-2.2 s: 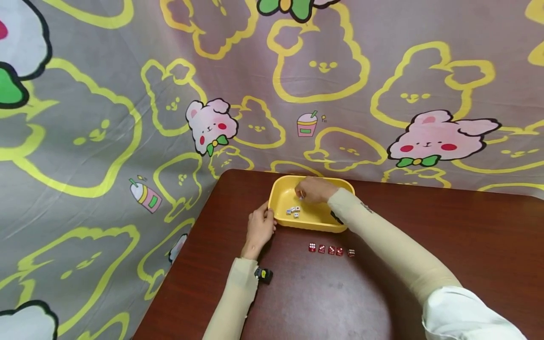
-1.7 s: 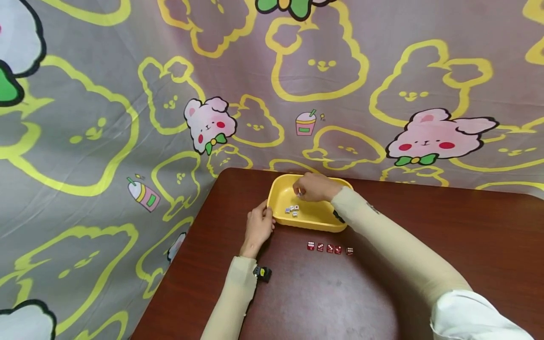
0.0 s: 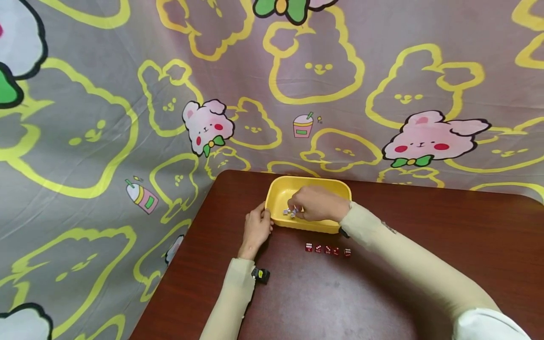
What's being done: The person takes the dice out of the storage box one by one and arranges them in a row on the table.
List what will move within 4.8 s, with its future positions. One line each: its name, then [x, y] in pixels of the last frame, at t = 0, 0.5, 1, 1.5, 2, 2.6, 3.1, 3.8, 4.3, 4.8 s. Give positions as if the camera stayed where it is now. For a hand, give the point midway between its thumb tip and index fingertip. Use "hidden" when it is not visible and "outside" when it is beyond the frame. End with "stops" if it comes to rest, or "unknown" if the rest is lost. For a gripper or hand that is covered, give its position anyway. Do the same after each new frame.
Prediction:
small white die: [294, 212] [296, 217] [298, 225] [301, 237] [304, 247] [305, 257] stops
right hand: [295, 215] [296, 220] [299, 230] [305, 242] [304, 250] [308, 258] [308, 260] [309, 262] [305, 259] [305, 254]

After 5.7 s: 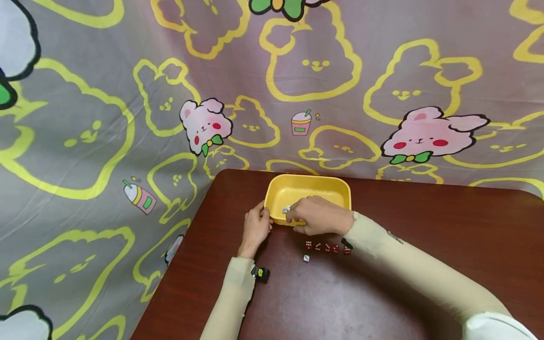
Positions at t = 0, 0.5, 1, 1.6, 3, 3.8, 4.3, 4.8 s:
right hand: [294, 228] [290, 212] [288, 206] [289, 198] [289, 203] [293, 207] stops

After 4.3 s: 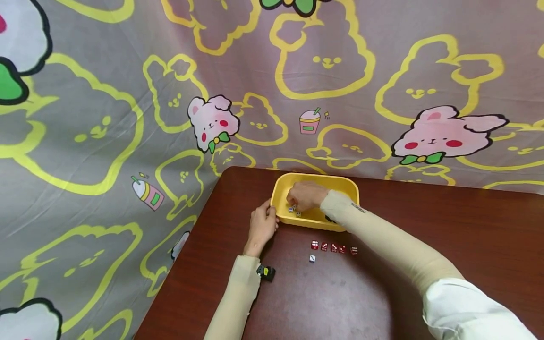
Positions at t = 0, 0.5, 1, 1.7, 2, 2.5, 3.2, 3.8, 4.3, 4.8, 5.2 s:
small white die: [294, 207] [295, 206] [294, 203] [297, 202] [296, 203] [297, 206] [300, 212] [303, 218] [308, 228] [314, 238] [317, 244]
right hand: [298, 208] [298, 207] [297, 204] [300, 204] [301, 204] [301, 208] [303, 215] [306, 222] [311, 232] [319, 241] [321, 247]

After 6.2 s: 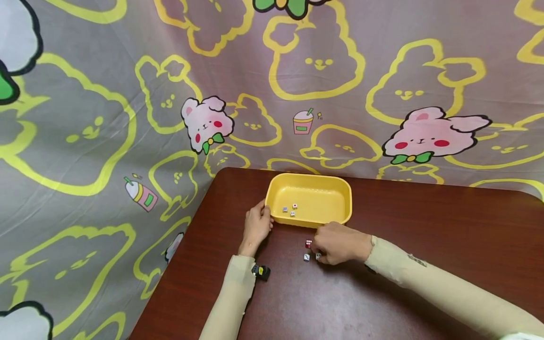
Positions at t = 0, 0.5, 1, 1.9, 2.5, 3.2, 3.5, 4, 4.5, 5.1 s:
right hand: [323, 258] [323, 259] [324, 260] [316, 253] [313, 243] [308, 232] [305, 227] [299, 220] [297, 210] [295, 203]

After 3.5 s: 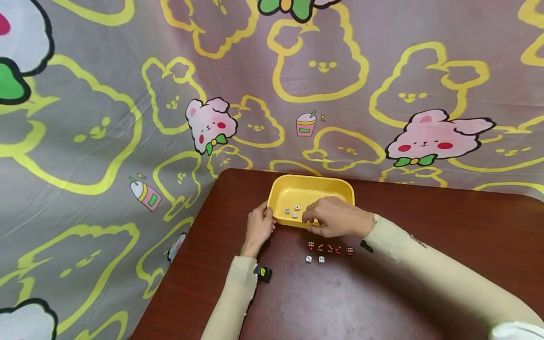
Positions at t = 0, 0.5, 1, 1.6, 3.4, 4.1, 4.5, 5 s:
right hand: [308, 228] [302, 221] [300, 212] [298, 204] [293, 213] [297, 215] stops

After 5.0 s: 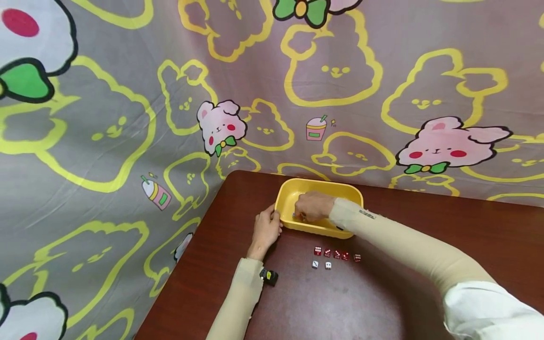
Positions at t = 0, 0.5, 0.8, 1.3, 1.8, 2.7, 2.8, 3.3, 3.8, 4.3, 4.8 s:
small white die: [301, 218] [301, 217] [302, 218] [304, 215] [304, 210] [309, 210] [309, 211] [314, 216] [318, 222] [323, 231] [330, 243]
right hand: [305, 220] [305, 219] [304, 219] [306, 218] [306, 216] [307, 214] [308, 214] [314, 220] [319, 228] [324, 236] [330, 247]

